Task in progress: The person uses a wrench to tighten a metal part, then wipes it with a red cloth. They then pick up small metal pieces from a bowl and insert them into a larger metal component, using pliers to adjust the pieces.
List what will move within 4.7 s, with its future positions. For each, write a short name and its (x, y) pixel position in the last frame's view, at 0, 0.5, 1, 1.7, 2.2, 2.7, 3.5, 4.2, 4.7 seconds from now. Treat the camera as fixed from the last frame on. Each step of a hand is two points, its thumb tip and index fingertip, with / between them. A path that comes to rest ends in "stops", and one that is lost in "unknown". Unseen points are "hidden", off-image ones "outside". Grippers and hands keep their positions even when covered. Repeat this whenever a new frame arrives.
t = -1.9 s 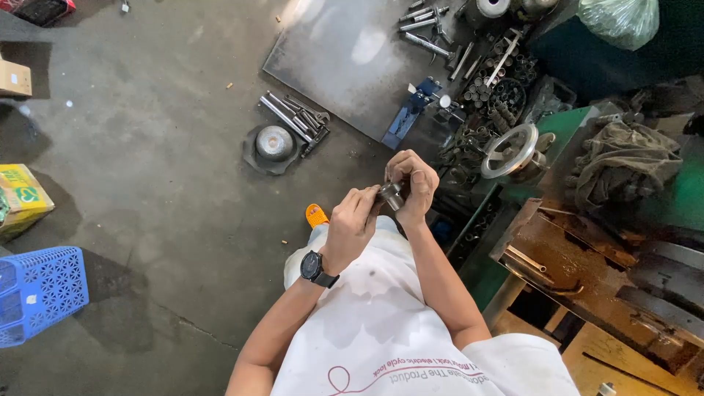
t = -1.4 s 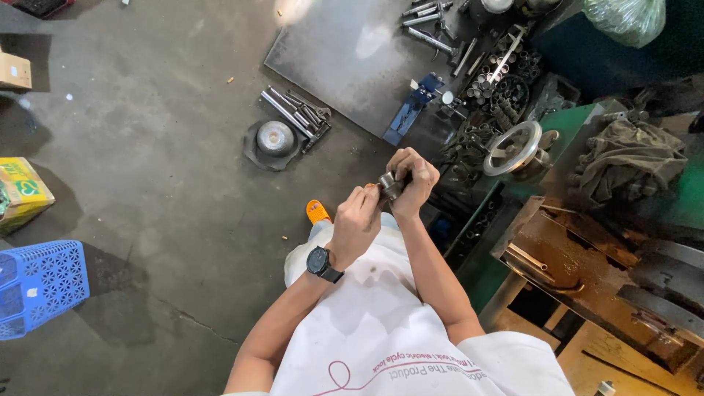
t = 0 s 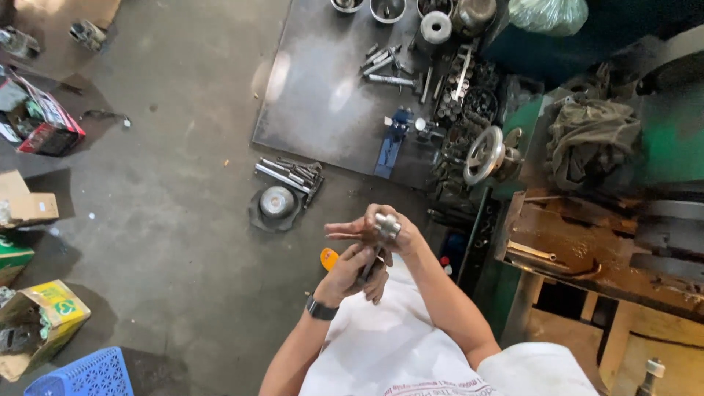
steel connecting rod (wrench-like): (372, 259) (355, 229) (358, 245) (367, 249) (350, 240) (337, 225) (351, 250) (339, 209) (360, 263)
short steel crank pin: (387, 224) (361, 211) (361, 227) (359, 227) (350, 222) (348, 249) (349, 230) (348, 242) (352, 231)
left hand: (372, 246)/(375, 270) (353, 241)/(349, 222) (332, 246)/(328, 215) (336, 281)/(338, 221) (337, 242)/(328, 204) (348, 208)/(312, 179) (361, 286)/(331, 196) (337, 214)/(295, 167) (373, 291)/(340, 180)
right hand: (402, 247)/(369, 223) (373, 199)/(364, 228) (369, 218)/(365, 230) (372, 217)/(372, 237) (364, 211)/(366, 233) (358, 230)/(368, 254) (361, 212)/(371, 238) (358, 222)/(366, 249) (361, 215)/(370, 244)

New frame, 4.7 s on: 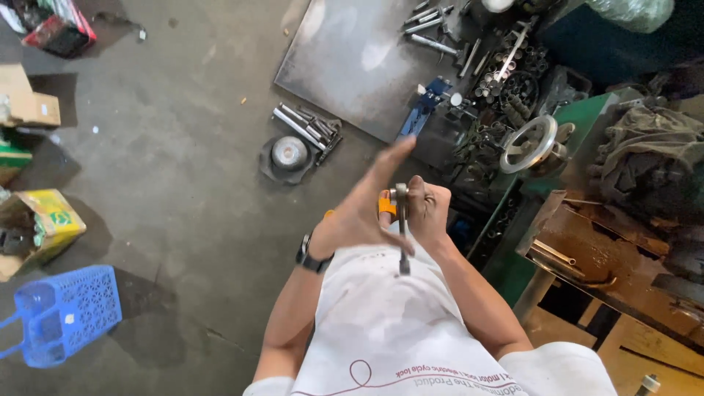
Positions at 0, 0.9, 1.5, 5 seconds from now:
steel connecting rod (wrench-like): (403, 228) (471, 183) (527, 196) (436, 177)
short steel crank pin: (400, 194) (494, 171) (558, 197) (445, 174)
left hand: (416, 258)/(410, 137) (469, 190)/(473, 189) (510, 200)/(502, 202) (438, 182)/(441, 184)
right hand: (416, 178)/(416, 211) (514, 156)/(497, 164) (595, 196)/(558, 199) unknown

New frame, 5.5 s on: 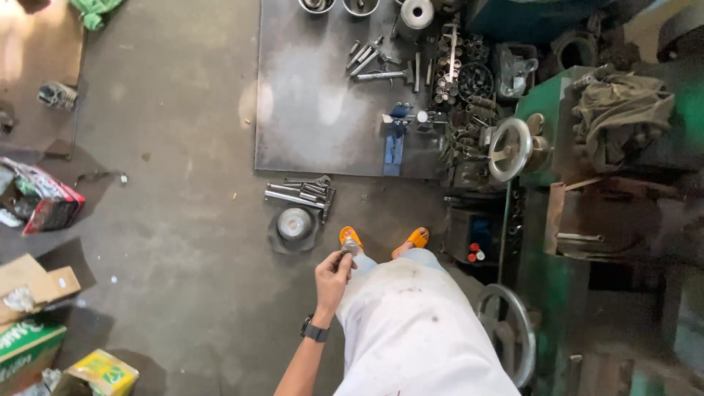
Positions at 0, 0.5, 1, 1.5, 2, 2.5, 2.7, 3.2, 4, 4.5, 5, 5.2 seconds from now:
steel connecting rod (wrench-like): (344, 254) (291, 226) outside outside outside outside (282, 8) outside outside stops
short steel crank pin: (350, 246) (296, 218) outside outside outside (320, 3) (319, 6) (317, 14) stops
small needle bearing cage: hidden hidden hidden hidden hidden hidden hidden hidden outside (362, 8) (404, 39) (433, 64)
left hand: (349, 254)/(354, 258) (293, 223)/(301, 228) outside outside outside outside outside/(282, 0) outside outside (357, 14)/(360, 10) (369, 32)/(371, 34) (355, 29)/(354, 34)

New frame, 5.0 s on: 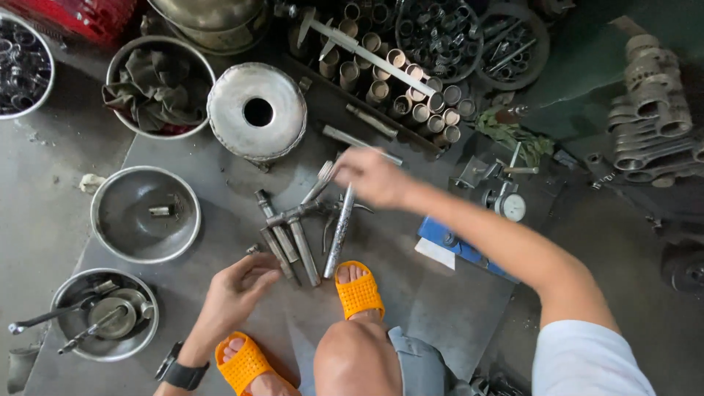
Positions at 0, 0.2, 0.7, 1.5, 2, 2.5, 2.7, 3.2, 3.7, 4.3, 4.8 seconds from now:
small needle bearing cage: (327, 172) (390, 106) hidden hidden hidden hidden hidden hidden hidden hidden hidden
small needle bearing cage: hidden hidden hidden hidden hidden hidden hidden hidden hidden (77, 295) (102, 254)
steel-handled hammer: (342, 220) (342, 220) (342, 220) (341, 214) (365, 215) (356, 200) (349, 201) (319, 239) stops
metal pliers: (339, 216) (339, 216) (339, 216) (339, 216) (333, 217) (265, 276) (261, 273) (276, 247) (383, 232) (161, 190) (156, 226)
left hand: (278, 276)/(277, 264) (244, 294)/(250, 290) (213, 328)/(221, 322) (303, 255)/(298, 249) (324, 238)/(318, 240) (255, 294)/(260, 299) (248, 294)/(254, 299) (246, 318)/(237, 330) (87, 330)/(93, 327) (89, 299)/(82, 299) (114, 261)/(90, 249)
right hand: (339, 174)/(333, 176) (398, 104)/(393, 107) (381, 125)/(389, 116) (328, 229)/(346, 230) (358, 231)/(368, 220) (355, 224)/(364, 207) (347, 226)/(356, 207) (248, 254)/(244, 244) (351, 237)/(358, 253) (145, 212)/(122, 203) (134, 247)/(137, 239)

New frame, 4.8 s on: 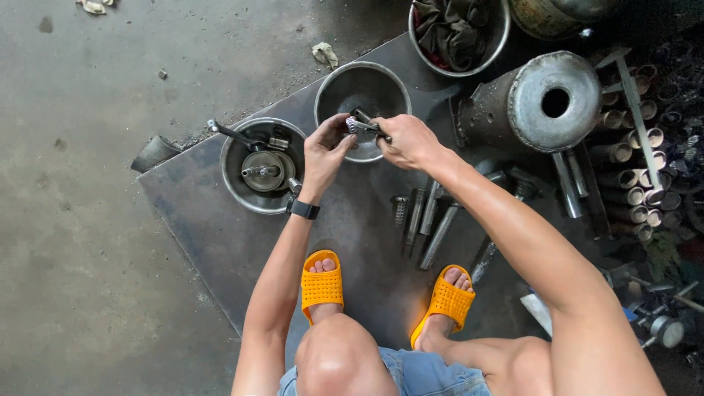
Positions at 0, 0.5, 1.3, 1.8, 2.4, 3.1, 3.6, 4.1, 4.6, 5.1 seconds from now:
small needle bearing cage: (352, 124) (358, 130) (361, 134) (361, 134) (362, 136) (364, 131) stops
metal pliers: (376, 130) (381, 137) (384, 140) stops
left hand: (355, 137)/(348, 114) (350, 126)/(363, 119) (356, 132)/(363, 125) stops
right hand: (378, 138)/(378, 132) (387, 145)/(392, 141) (391, 148)/(394, 145) (396, 152)/(396, 146) (391, 155)/(394, 154) (399, 151)/(398, 139) (400, 152)/(401, 147) (396, 151)/(399, 143) (399, 152)/(399, 144) (402, 155)/(403, 148)

